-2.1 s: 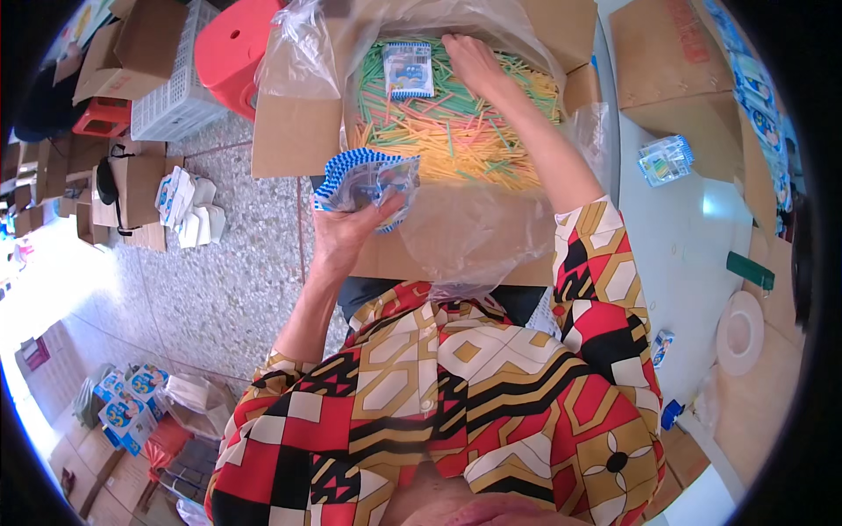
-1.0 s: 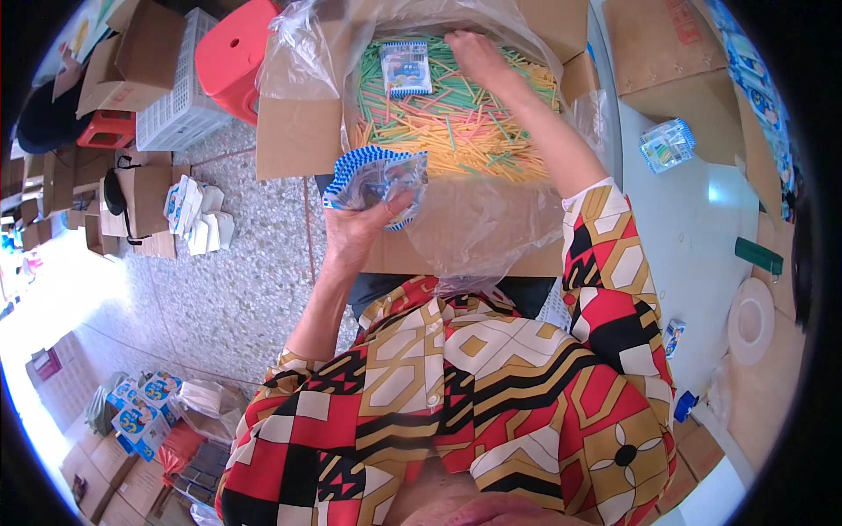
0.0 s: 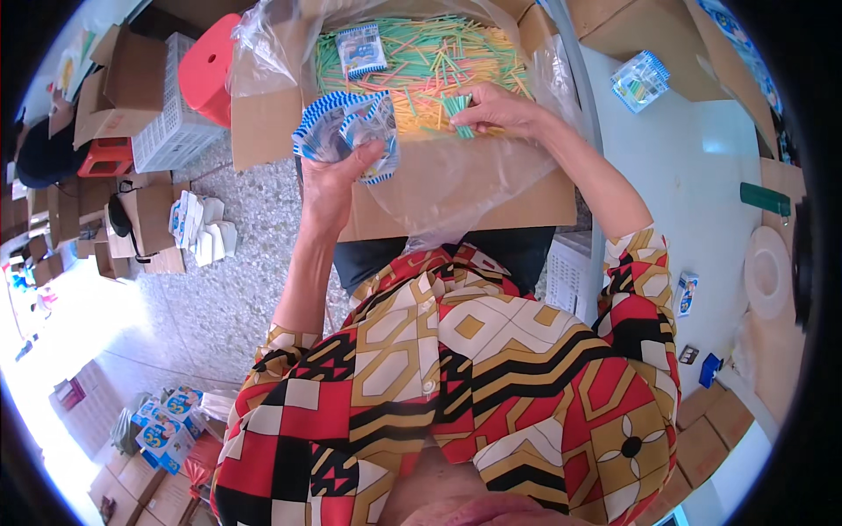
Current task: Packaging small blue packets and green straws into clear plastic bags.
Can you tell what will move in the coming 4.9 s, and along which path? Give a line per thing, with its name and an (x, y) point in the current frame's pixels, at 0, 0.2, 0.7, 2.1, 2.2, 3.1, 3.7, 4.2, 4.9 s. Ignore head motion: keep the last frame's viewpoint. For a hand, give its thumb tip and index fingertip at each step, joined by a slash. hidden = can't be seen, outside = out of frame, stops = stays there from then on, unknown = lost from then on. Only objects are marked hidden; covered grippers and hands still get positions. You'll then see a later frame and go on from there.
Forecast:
stack of blue-edged clear bags: (335, 128) (346, 116) (365, 70) (390, 96) (395, 95) (397, 101) (403, 97) (377, 89) (380, 98)
blue-edged clear bag: (372, 134) (380, 123) (393, 78) (421, 97) (425, 96) (432, 118) (440, 106) (433, 103) (582, 69)
bunch of green straws: (459, 113) (457, 101) (447, 112) (455, 54) (460, 52) (464, 89) (448, 70) (435, 106) (579, 72)
left hand: (381, 148)/(361, 111) (388, 135)/(370, 100) (402, 89)/(389, 63) (419, 114)/(411, 99) (423, 113)/(416, 100) (436, 124)/(428, 94) (443, 117)/(429, 81) (427, 110)/(411, 73) (400, 94)/(413, 78)
right hand: (451, 124)/(442, 115) (447, 111)/(437, 90) (437, 122)/(429, 101) (440, 68)/(437, 56) (443, 65)/(440, 52) (452, 103)/(446, 87) (457, 34)/(431, 40) (462, 48)/(430, 38) (602, 73)/(594, 66)

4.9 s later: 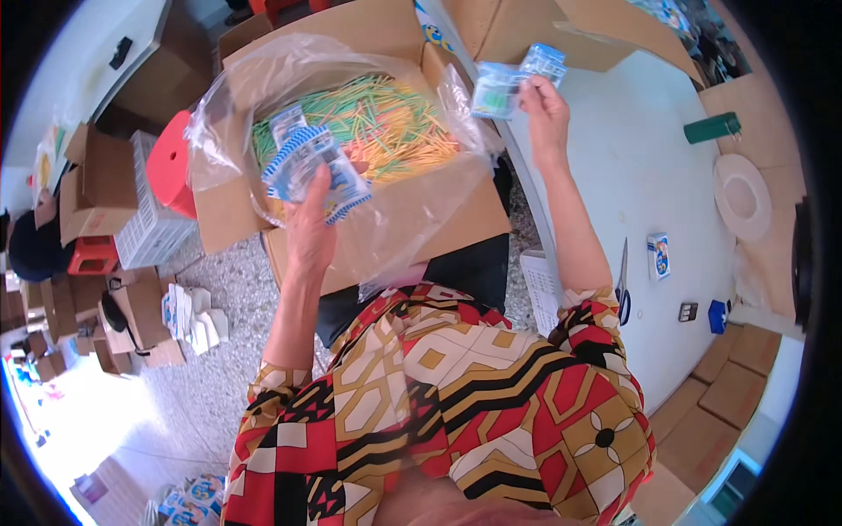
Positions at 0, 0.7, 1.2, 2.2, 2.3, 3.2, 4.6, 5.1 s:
stack of blue-edged clear bags: (313, 172) (335, 167) (324, 183) (294, 214) (294, 216) (313, 227) (287, 220) (291, 233)
blue-edged clear bag: (497, 91) (514, 88) stops
blue-edged clear bag: hidden hidden (355, 189) (326, 208) (326, 209) (338, 219) (310, 212) (313, 224)
left hand: (329, 165)/(339, 148) (351, 171)/(358, 156) (348, 190)/(341, 167) (335, 219)/(307, 189) (333, 220)/(307, 191) (343, 233)/(332, 211) (318, 224)/(304, 204) (320, 236)/(302, 212)
right hand: (516, 88)/(508, 84) (539, 86)/(544, 77) (361, 168)/(364, 158) (349, 206)/(327, 182) (351, 205)/(330, 181) (366, 216)/(350, 212) (345, 102)/(341, 94) (380, 86)/(371, 85)

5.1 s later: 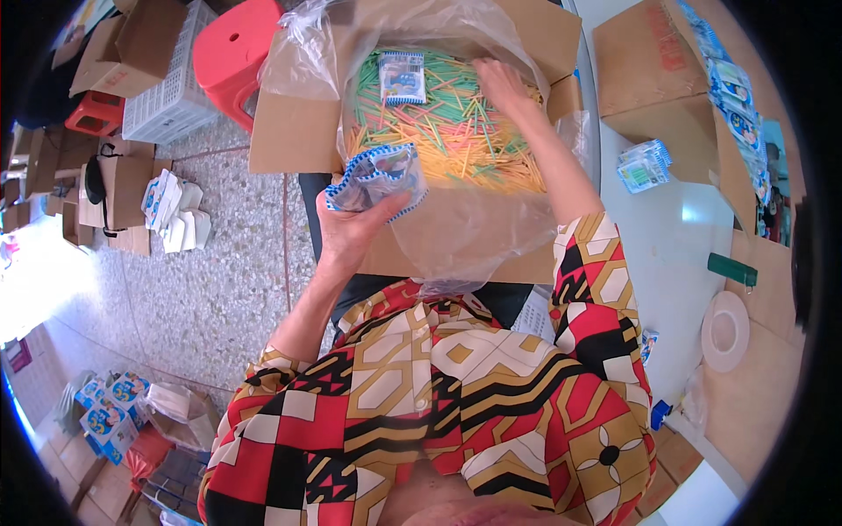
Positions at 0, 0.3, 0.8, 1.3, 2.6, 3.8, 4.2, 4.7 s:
stack of blue-edged clear bags: (370, 180) (379, 185) (382, 191) (384, 192) (401, 190) (440, 184) (446, 180) (455, 189)
blue-edged clear bag: (399, 181) (407, 184) (411, 190) (412, 193) (431, 193) (473, 175) (478, 168) (486, 174)
bunch of green and yellow straws: hidden hidden hidden (457, 73) (500, 160) (533, 152) (536, 149) (545, 150)
left hand: (401, 197)/(390, 164) (410, 201)/(402, 172) (412, 209)/(407, 183) (414, 211)/(409, 186) (431, 211)/(426, 183) (445, 189)/(437, 177) (451, 188)/(442, 177) (452, 182)/(444, 177)
right hand: (485, 74)/(477, 67) (485, 76)/(479, 71) (479, 80)/(471, 69) (459, 78)/(457, 72) (490, 176)/(493, 174) (516, 162)/(512, 153) (519, 156)/(518, 140) (527, 155)/(523, 140)

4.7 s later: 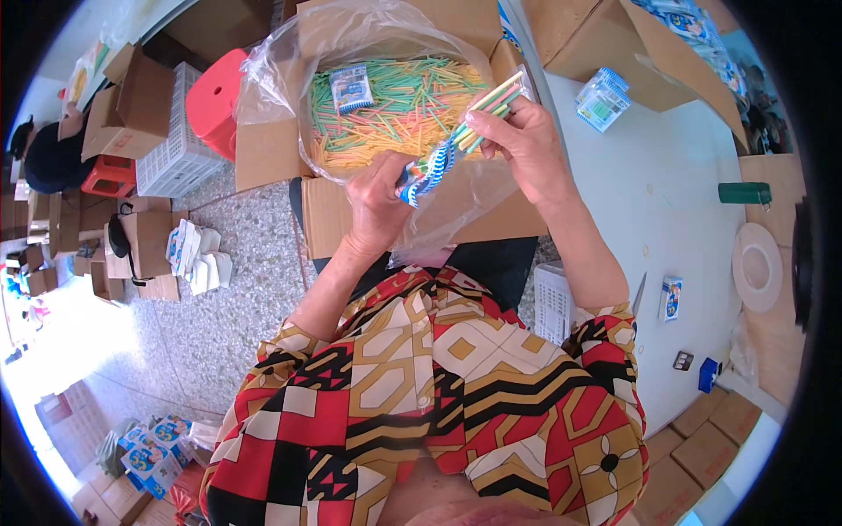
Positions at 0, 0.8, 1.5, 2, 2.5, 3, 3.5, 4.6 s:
stack of blue-edged clear bags: (421, 175) (423, 171) (428, 173) (417, 144) (402, 132) (404, 137) (397, 137) (410, 145)
blue-edged clear bag: (447, 154) (462, 151) (462, 165) (451, 146) (430, 139) (430, 142) (433, 139) (596, 149)
bunch of green and yellow straws: (488, 112) (498, 122) (497, 134) (472, 128) (454, 116) (448, 120) (436, 125) (588, 148)
left hand: (418, 170)/(407, 166) (420, 174)/(416, 164) (435, 185)/(426, 173) (436, 165)/(428, 151) (428, 152)/(422, 136) (429, 156)/(422, 142) (433, 162)/(423, 129) (420, 145)/(424, 133)
right hand: (470, 120)/(466, 110) (476, 128)/(478, 121) (477, 147)/(479, 138) (458, 128)/(447, 106) (460, 103)/(454, 95) (452, 101)/(442, 73) (471, 91)/(463, 67) (602, 153)/(602, 147)

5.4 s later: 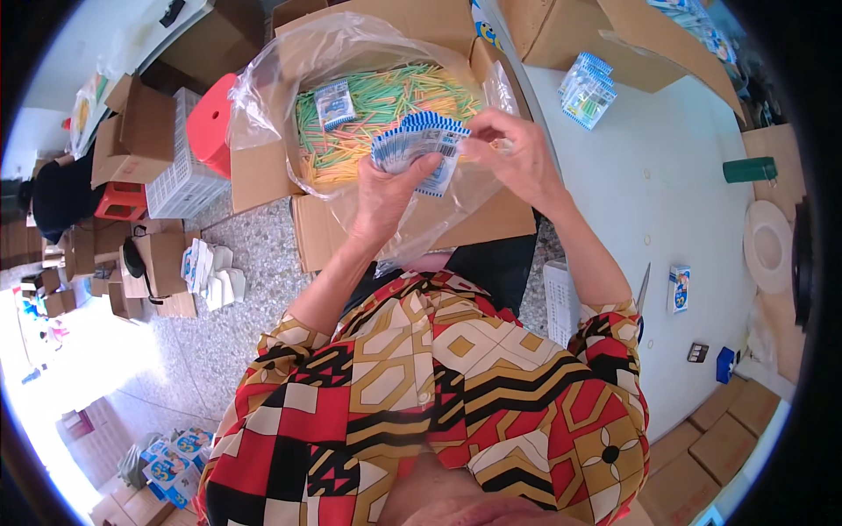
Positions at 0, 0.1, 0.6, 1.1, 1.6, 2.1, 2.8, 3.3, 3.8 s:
stack of blue-edged clear bags: (413, 145) (409, 147) (382, 160) (361, 166) (361, 197) (314, 204) (322, 210) (327, 208) (332, 206)
blue-edged clear bag: (441, 160) (437, 161) (414, 175) (391, 169) (376, 199) (340, 200) (346, 203) (351, 202) (356, 202)
left hand: (435, 159)/(430, 137) (430, 162)/(425, 139) (409, 180)/(401, 148) (399, 182)/(385, 151) (387, 209)/(380, 190) (346, 208)/(329, 181) (352, 212)/(335, 186) (357, 212)/(344, 187) (361, 211)/(347, 185)
right hand: (468, 141)/(472, 133) (446, 149)/(457, 146) (426, 152)/(432, 136) (413, 176)/(401, 152) (392, 194)/(385, 186) (422, 107)/(419, 101) (412, 97)/(414, 84) (414, 106)/(422, 95) (422, 98)/(418, 95)

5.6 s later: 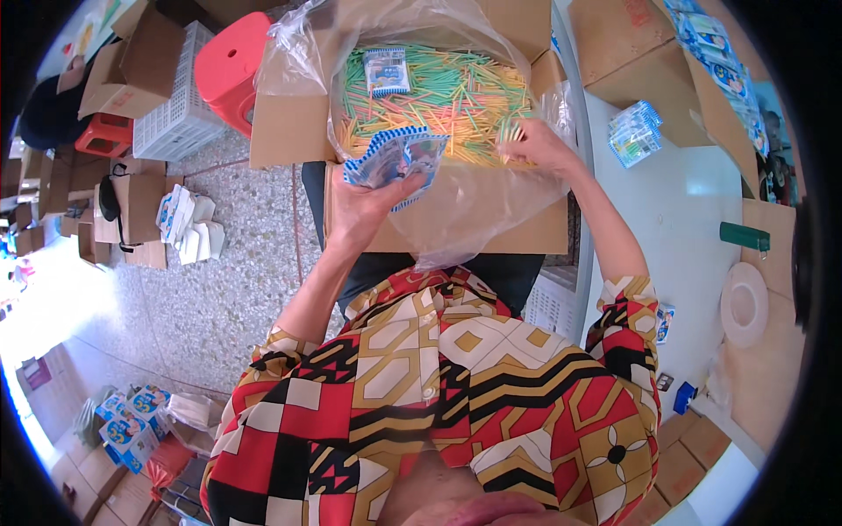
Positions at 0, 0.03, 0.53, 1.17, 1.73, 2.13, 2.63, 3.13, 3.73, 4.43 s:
stack of blue-edged clear bags: (388, 160) (391, 159) (419, 148) (431, 135) (430, 116) (429, 111) (423, 112) (426, 116) (420, 118) (453, 137)
blue-edged clear bag: (420, 166) (424, 165) (446, 161) (460, 155) (466, 141) (466, 138) (462, 137) (473, 114) (615, 166) (609, 131)
bunch of yellow and green straws: (509, 137) (513, 133) (500, 120) (504, 125) (483, 104) (489, 97) (476, 98) (479, 104) (611, 168) hidden
left hand: (418, 178)/(411, 150) (420, 178)/(413, 150) (445, 168)/(441, 150) (463, 166)/(458, 131) (471, 147)/(461, 107) (469, 142)/(460, 103) (467, 142)/(458, 99) (446, 125)/(448, 102) (419, 123)/(420, 103) (455, 128)/(453, 118)
right hand: (496, 161)/(503, 159) (498, 152)/(504, 150) (487, 125)/(477, 118) (482, 135)/(483, 119) (498, 93)/(475, 87) (518, 84)/(489, 74) (517, 95)/(496, 72) (505, 112)/(494, 104) (633, 180)/(633, 170) (633, 141)/(639, 139)

